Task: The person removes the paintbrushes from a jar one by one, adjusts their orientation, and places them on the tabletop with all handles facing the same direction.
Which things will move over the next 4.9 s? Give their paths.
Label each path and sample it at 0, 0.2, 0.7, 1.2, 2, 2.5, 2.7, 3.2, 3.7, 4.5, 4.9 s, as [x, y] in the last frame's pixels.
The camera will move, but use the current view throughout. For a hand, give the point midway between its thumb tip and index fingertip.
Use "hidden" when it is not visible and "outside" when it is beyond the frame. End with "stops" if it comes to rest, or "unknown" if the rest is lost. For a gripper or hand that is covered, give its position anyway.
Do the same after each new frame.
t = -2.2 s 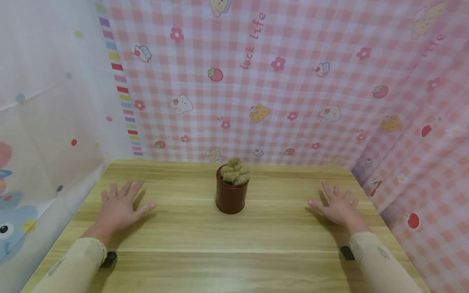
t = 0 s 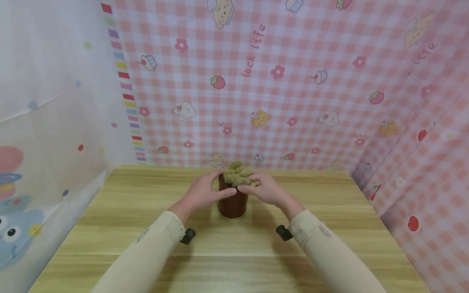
yellow-handled paintbrush: hidden hidden [245, 171] [274, 171] [264, 211] [262, 211] stops
right hand: [237, 185] [238, 181] [247, 162] [276, 145] [264, 182] [261, 187] stops

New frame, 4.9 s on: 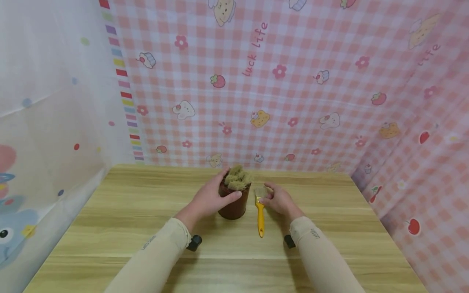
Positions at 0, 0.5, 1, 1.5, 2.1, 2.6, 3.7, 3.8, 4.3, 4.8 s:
yellow-handled paintbrush: hidden hidden hidden hidden hidden hidden [246, 167] [247, 167] [270, 155] [283, 191]
right hand: [260, 189] [260, 189] [260, 189] [260, 184] [247, 183] [245, 183] [245, 162] [249, 153] [277, 138] [283, 167]

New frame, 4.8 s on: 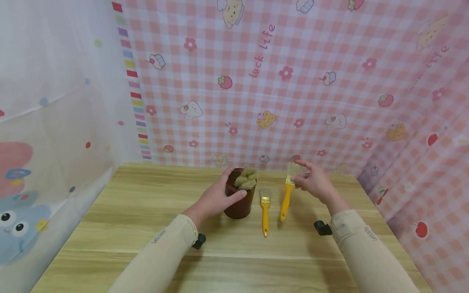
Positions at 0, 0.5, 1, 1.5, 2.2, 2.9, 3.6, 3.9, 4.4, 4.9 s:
yellow-handled paintbrush: [288, 191] [287, 215] [283, 215] [279, 213] stops
right hand: [289, 167] [283, 191] [281, 194] [278, 193] [277, 192] [278, 190] [278, 190] [278, 190] [284, 187] [270, 176]

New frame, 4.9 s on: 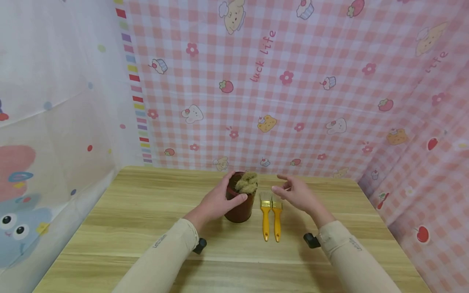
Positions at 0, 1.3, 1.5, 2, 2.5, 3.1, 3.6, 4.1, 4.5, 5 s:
yellow-handled paintbrush: hidden hidden hidden [242, 172] [266, 161] [288, 180] [292, 212] [289, 216] stops
right hand: [271, 180] [244, 184] [241, 183] [243, 178] [269, 144] [288, 159] [288, 190] [286, 197] stops

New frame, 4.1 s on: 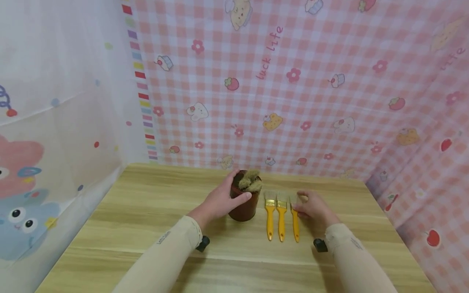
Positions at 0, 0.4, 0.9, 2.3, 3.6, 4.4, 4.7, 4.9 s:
yellow-handled paintbrush: hidden hidden hidden hidden [255, 188] [243, 177] stops
right hand: [291, 197] [290, 198] [290, 198] [291, 197] [257, 185] [241, 181] [239, 175] [241, 174]

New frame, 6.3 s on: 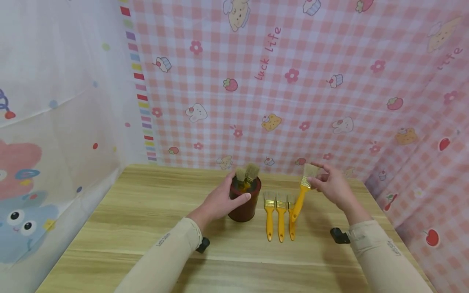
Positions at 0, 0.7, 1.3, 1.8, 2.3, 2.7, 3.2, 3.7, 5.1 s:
yellow-handled paintbrush: [303, 192] [308, 212] [306, 221] [305, 221] [304, 222] [303, 222] [301, 222] [300, 218] [298, 217]
right hand: [304, 168] [303, 188] [301, 196] [300, 197] [299, 199] [298, 199] [292, 208] [292, 205] [290, 203]

